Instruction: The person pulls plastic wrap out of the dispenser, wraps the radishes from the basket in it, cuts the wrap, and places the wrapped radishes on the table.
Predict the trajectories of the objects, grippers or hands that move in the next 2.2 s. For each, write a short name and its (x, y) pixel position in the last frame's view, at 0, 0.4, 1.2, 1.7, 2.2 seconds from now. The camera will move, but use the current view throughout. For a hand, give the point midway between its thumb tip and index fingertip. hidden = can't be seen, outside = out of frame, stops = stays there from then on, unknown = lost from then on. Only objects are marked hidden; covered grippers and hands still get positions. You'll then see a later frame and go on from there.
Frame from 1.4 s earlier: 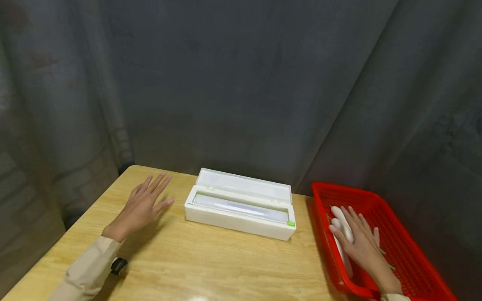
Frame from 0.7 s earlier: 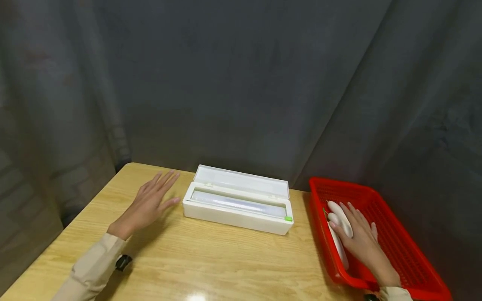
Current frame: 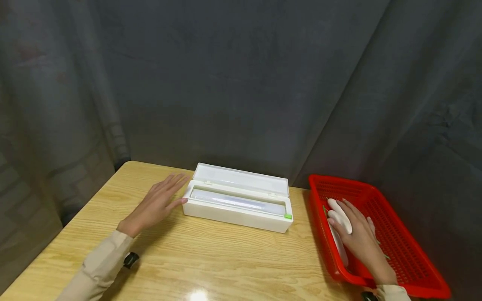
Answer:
left hand: (187, 190) (191, 192) (193, 197) (195, 196) (197, 196)
right hand: (337, 212) (331, 210) (319, 215) (310, 216) (305, 218)

